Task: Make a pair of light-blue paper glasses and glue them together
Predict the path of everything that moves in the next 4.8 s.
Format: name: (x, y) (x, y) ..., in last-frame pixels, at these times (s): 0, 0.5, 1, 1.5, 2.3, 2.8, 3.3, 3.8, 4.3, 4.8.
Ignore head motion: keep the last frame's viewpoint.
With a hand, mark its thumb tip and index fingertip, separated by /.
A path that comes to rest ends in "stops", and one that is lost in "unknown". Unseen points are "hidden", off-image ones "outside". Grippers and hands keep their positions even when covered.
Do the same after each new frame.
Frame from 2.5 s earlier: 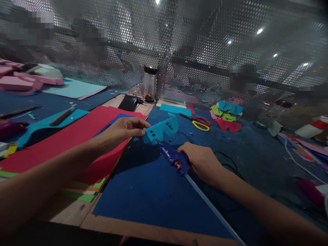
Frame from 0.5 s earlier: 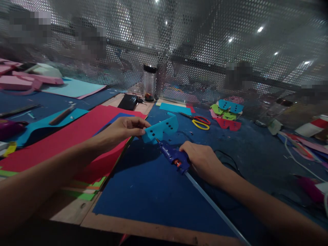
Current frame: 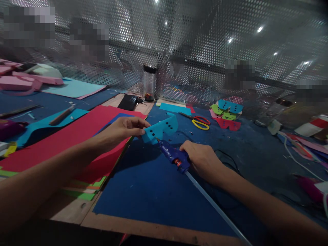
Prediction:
light-blue paper glasses: (161, 129) (160, 128) (157, 120) (147, 109) (143, 104) (136, 101) (137, 103) (138, 103) (146, 111) (159, 125)
blue hot glue gun: (177, 156) (177, 156) (182, 146) (187, 136) (184, 134) (179, 134) (178, 134) (177, 134) (183, 135) (180, 152)
left hand: (148, 132)/(150, 129) (148, 130)/(150, 128) (144, 125)/(147, 123) (138, 116)/(138, 112) (134, 113)/(133, 109) (129, 111)/(126, 107) (130, 112)/(128, 108) (131, 112)/(129, 109) (139, 118)/(140, 114) (147, 129)/(149, 125)
right hand: (184, 155)/(181, 154) (183, 156)/(181, 155) (187, 153)/(181, 146) (184, 145)/(187, 141) (179, 142)/(182, 142) (176, 142)/(180, 145) (176, 142)/(180, 145) (175, 141)/(180, 146) (177, 143)/(181, 143) (184, 160)/(176, 150)

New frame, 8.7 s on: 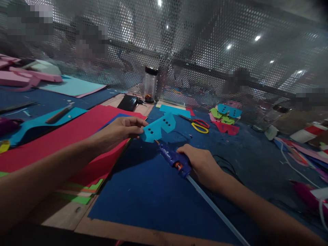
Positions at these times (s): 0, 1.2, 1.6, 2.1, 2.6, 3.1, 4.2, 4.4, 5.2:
left hand: (146, 131)/(148, 127) (146, 131)/(148, 126) (146, 131)/(149, 126) (149, 134)/(150, 127) (149, 135)/(151, 127) (149, 136)/(149, 128) (150, 137)/(149, 130) stops
right hand: (186, 162)/(177, 156) (183, 162)/(176, 157) (185, 162)/(176, 158) (184, 162)/(176, 156) (185, 162)/(177, 156) (185, 162)/(176, 156) (179, 162)/(176, 157) stops

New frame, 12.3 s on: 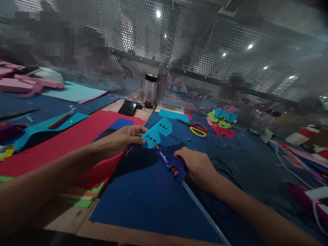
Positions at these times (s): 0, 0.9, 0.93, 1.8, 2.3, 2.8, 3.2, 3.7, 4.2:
light-blue paper glasses: (157, 131) (157, 131) (157, 131) (157, 131) (157, 131) (158, 132) (158, 130) (157, 129) (174, 132)
blue hot glue gun: (172, 164) (174, 162) (174, 162) (172, 163) (173, 163) (172, 163) (180, 159) (203, 150) (209, 154)
left hand: (149, 142)/(150, 137) (148, 141)/(150, 135) (149, 141)/(150, 135) (149, 142)/(150, 136) (150, 142)/(151, 136) (150, 143)/(152, 138) (150, 142)/(151, 136) (148, 137)/(150, 131) (166, 139)/(165, 133)
right hand: (177, 163)/(175, 159) (178, 162)/(175, 158) (178, 162)/(175, 158) (178, 163)/(175, 159) (178, 163)/(175, 159) (177, 163)/(174, 159) (184, 160)/(179, 155) (210, 156)/(206, 146) (211, 162)/(207, 151)

